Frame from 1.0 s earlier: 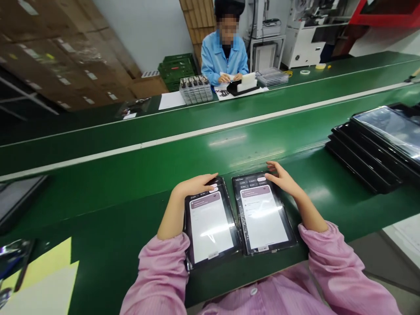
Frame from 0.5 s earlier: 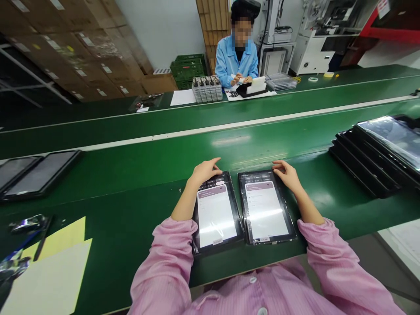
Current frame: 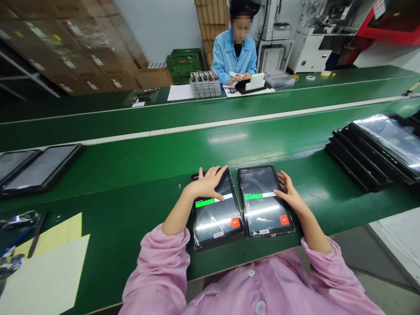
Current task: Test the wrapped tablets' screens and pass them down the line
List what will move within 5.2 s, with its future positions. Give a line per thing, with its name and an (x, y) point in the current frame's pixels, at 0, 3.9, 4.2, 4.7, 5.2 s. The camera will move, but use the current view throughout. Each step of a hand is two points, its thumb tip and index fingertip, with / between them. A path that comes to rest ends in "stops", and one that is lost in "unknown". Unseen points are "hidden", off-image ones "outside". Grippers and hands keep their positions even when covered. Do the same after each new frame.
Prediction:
left hand: (223, 200)/(226, 166) (162, 188)/(178, 177) (175, 187)/(177, 179) (182, 192)/(179, 187) (175, 213)/(178, 208)
right hand: (273, 190)/(278, 171) (283, 163)/(274, 158) (285, 161)/(273, 158) (290, 163)/(277, 160) (291, 185)/(287, 192)

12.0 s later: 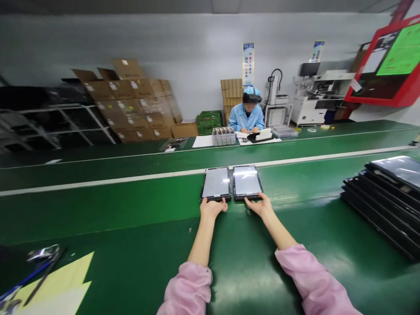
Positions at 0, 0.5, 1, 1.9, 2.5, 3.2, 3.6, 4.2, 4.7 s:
black tablet in clear wrap: (217, 183) (220, 189) (232, 260) stops
black tablet in clear wrap: (247, 182) (256, 187) (280, 250) stops
left hand: (207, 196)/(215, 192) (224, 210)/(226, 207) outside (212, 301)/(207, 273) (212, 290)/(199, 261) (215, 274)/(209, 254) (233, 236)/(226, 235) (252, 242)/(244, 233) (247, 234)/(240, 230)
right hand: (254, 195)/(252, 193) (261, 210)/(266, 210) (298, 311)/(290, 303) (303, 272)/(291, 257) (292, 271)/(290, 248) (273, 258)/(272, 244) (278, 204)/(272, 206) (282, 213)/(274, 212) (288, 211)/(277, 215)

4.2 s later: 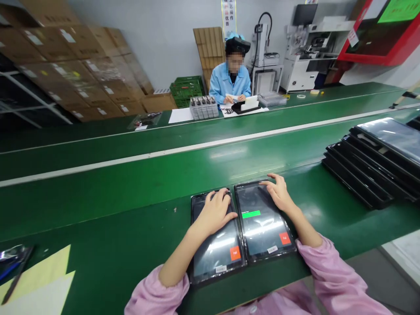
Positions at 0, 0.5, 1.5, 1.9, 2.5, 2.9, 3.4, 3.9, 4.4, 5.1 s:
left hand: (237, 214)/(229, 207) (231, 208)/(225, 205) (227, 182)/(225, 192) (230, 187)/(234, 187) (228, 189)/(228, 186) (224, 190)/(225, 189) (222, 202)/(224, 188) (218, 185)/(220, 185) (225, 224)/(234, 190) (228, 211)/(233, 204)
right hand: (266, 185)/(259, 185) (271, 182)/(262, 187) (276, 176)/(266, 180) (270, 177)/(267, 185) (277, 173)/(266, 178) (271, 179)/(262, 186) (270, 181)/(262, 177) (270, 181)/(271, 170) (267, 207)/(268, 178) (274, 201)/(275, 194)

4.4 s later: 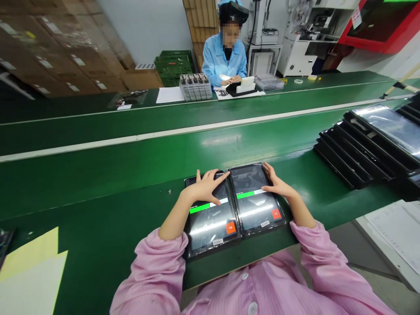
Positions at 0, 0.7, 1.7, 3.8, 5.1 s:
left hand: (220, 204)/(228, 172) (222, 192)/(227, 186) (222, 192)/(227, 183) (203, 186)/(208, 175) (184, 188)/(187, 179)
right hand: (260, 188)/(262, 161) (267, 183)/(268, 177) (267, 183)/(266, 173) (264, 180)/(263, 172) (264, 181)/(260, 173)

